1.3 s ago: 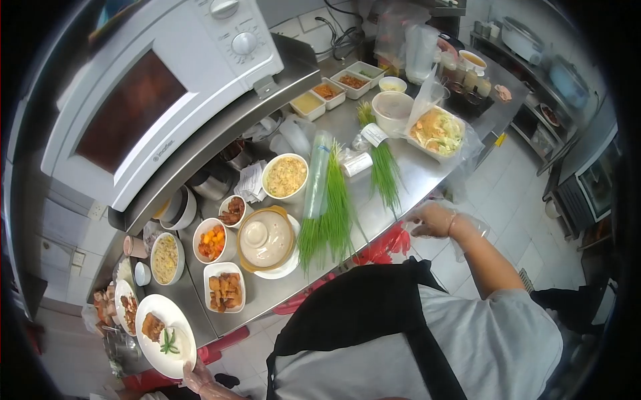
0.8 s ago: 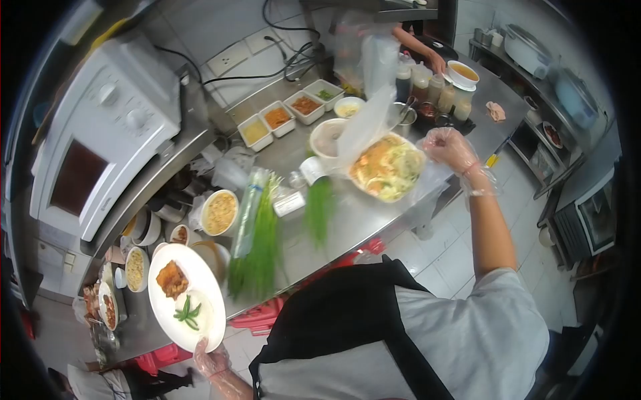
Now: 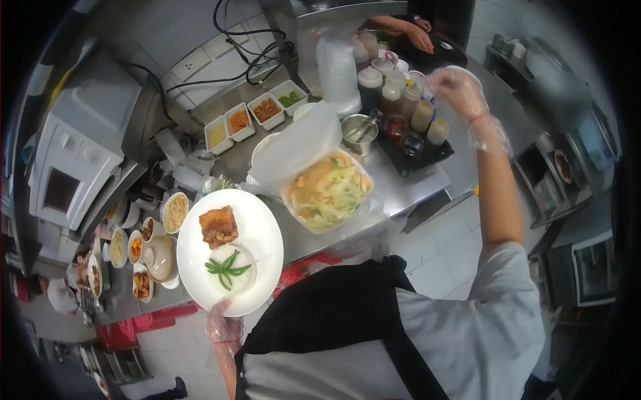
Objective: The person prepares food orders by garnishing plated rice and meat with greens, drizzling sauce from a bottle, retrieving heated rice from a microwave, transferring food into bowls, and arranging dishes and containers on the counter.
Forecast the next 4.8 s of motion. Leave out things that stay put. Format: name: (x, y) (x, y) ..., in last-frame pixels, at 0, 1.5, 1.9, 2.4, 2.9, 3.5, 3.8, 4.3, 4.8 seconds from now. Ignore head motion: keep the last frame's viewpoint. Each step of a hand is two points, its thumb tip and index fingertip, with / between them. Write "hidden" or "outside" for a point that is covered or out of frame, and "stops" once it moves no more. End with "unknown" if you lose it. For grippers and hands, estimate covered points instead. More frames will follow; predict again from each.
white plate with rice, pork and green beans: (230, 253) (372, 233) (384, 233) (381, 230) (400, 240) (449, 232) (483, 209) (512, 155) (505, 145)
squeeze bottle of dark sauce: (370, 90) (372, 84) (378, 87) (380, 56) (468, 65) (490, 144) (481, 134) (530, 133) (522, 135)
left hand: (227, 303)/(224, 288) (388, 277)/(368, 272) (391, 281)/(381, 277) (390, 282)/(376, 274) (406, 288)/(391, 280) (440, 286)/(427, 276) (475, 257)/(461, 248) (509, 189)/(498, 184) (502, 174)/(491, 170)
right hand: (435, 86)/(431, 81) (377, 93)/(355, 70) (376, 96)/(355, 79) (385, 57)/(376, 41) (476, 57)/(469, 39) (493, 143)/(494, 108) (479, 138)/(477, 118) (543, 147)/(528, 122) (537, 141)/(524, 125)

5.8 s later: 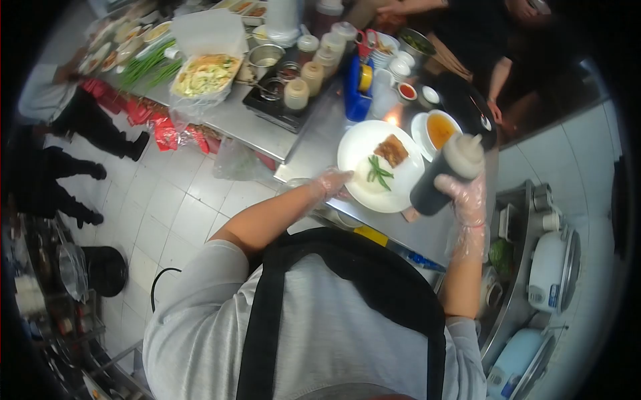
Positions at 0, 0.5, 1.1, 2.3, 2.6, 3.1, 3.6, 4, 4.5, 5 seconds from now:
squeeze bottle of dark sauce: (447, 175) outside (316, 36) hidden hidden hidden hidden hidden hidden hidden
white plate with rice and sweet-and-sour meat: hidden (88, 62) (88, 62) (94, 55) (98, 58) (94, 53) (125, 36) (161, 20) (180, 10) (173, 16)
small garnish spoon: hidden hidden hidden hidden hidden hidden hidden (239, 10) outside outside
left hand: (354, 173)/(353, 176) (182, 198)/(188, 195) (97, 154)/(102, 151) (95, 61)/(96, 63) (100, 66)/(102, 65) (85, 70)/(88, 68) (107, 58)/(112, 55) (143, 36)/(148, 35) (165, 22)/(171, 24) (156, 29)/(166, 27)
right hand: (439, 180)/(455, 142) outside (313, 33)/(321, 17) outside (121, 3)/(128, 0) outside (236, 13)/(236, 13) (241, 9)/(240, 9) outside outside

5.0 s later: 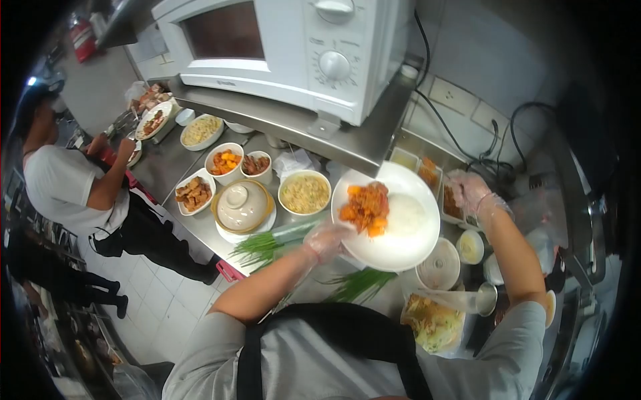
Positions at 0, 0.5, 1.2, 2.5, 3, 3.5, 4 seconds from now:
white plate with rice, pork and green beans: (520, 353) (520, 353) (520, 353) (520, 353) (520, 353) (523, 357) (547, 367)
white plate with rice and sweet-and-sour meat: (386, 216) (338, 251) outside (551, 334) (559, 315) stops
left hand: (354, 234)/(356, 218) (300, 271)/(305, 245) (359, 399)/(380, 374) (533, 388)/(527, 354) (535, 394)/(539, 361) outside/(523, 385) outside/(538, 366)
right hand: (453, 176)/(450, 180) (440, 177)/(445, 187) outside (546, 347)/(544, 343) (534, 373)/(527, 376) (521, 374)/(516, 373) (535, 393)/(535, 390)

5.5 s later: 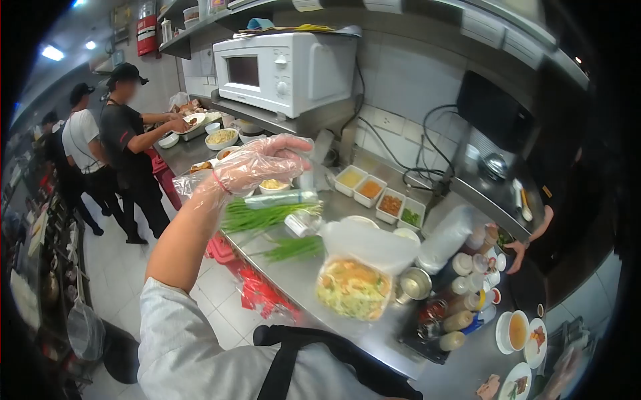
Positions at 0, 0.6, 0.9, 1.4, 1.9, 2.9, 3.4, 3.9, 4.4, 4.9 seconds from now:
white microwave door: (243, 72) (243, 72) (243, 72) (243, 72) (227, 84) (178, 94) (178, 91) (212, 81) (242, 71) (242, 71)
square white bowl of fried rice: hidden hidden hidden hidden hidden (267, 74) (240, 81) (228, 108) (274, 171) (297, 333)
left hand: (299, 169)/(308, 151) (211, 146)/(218, 138) (174, 164)/(181, 156) (175, 130)/(182, 123) (161, 125)/(159, 104) (160, 137)/(154, 122) (163, 137)/(157, 120) (206, 130)/(202, 105) (263, 135)/(278, 125) (324, 297)/(336, 319)
right hand: (569, 359)/(578, 346) (274, 103)/(289, 88) (275, 92)/(284, 94) (280, 108)/(293, 106) (273, 103)/(282, 98) (259, 79)/(261, 73) (230, 86)/(229, 78) (215, 128)/(210, 116) (258, 234)/(252, 208) (261, 373)/(267, 363)

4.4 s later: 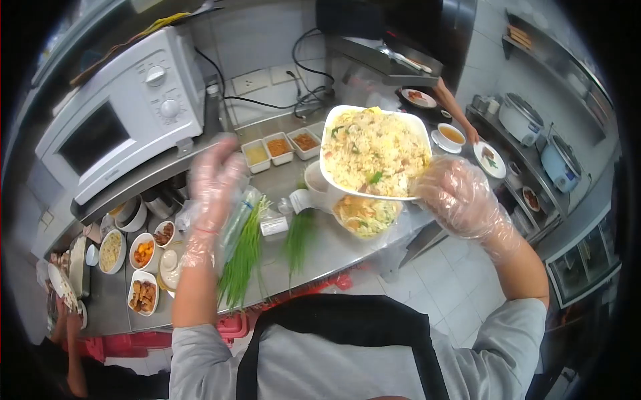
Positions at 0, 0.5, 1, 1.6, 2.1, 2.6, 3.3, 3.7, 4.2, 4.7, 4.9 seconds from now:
square white bowl of fried rice: (376, 153) (431, 244) (504, 209) (498, 167) (475, 141) (467, 135) (467, 135) (467, 135) (467, 135) hidden hidden
left hand: (241, 158)/(231, 140) (412, 212)/(423, 216) (484, 192)/(488, 195) (483, 156)/(478, 162) (468, 157)/(462, 165) (480, 176)/(474, 182) (485, 281)/(474, 283) (451, 316)/(440, 318) (369, 339)/(359, 338) (224, 372)/(221, 367) (175, 346)/(175, 343)
right hand: (431, 198)/(421, 185) (453, 283)/(452, 273) (521, 229)/(525, 213) (507, 178)/(504, 173) (483, 147)/(481, 145) (481, 157)/(481, 157) (475, 154)/(474, 152) (479, 167)/(483, 165) (379, 249)/(362, 255) (268, 247)/(266, 248) (269, 245)/(268, 247)

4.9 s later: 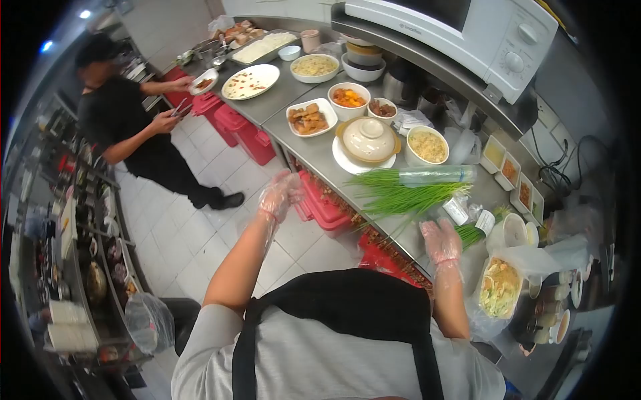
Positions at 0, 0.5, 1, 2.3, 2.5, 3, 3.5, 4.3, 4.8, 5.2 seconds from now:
left hand: (294, 177)/(291, 174) (332, 161)/(331, 160) (340, 153)/(340, 151) (272, 206)/(265, 189) (256, 244)/(244, 230) (147, 303)/(135, 309) (74, 338)/(74, 346) (198, 332)/(206, 334) (153, 292)/(161, 293) (162, 263)/(170, 259)
right hand: (445, 219)/(437, 218) (438, 189)/(435, 182) (413, 159)/(412, 154) (426, 128)/(422, 120) (392, 108)/(378, 104) (248, 133)/(241, 129) (112, 185)/(116, 173) unknown

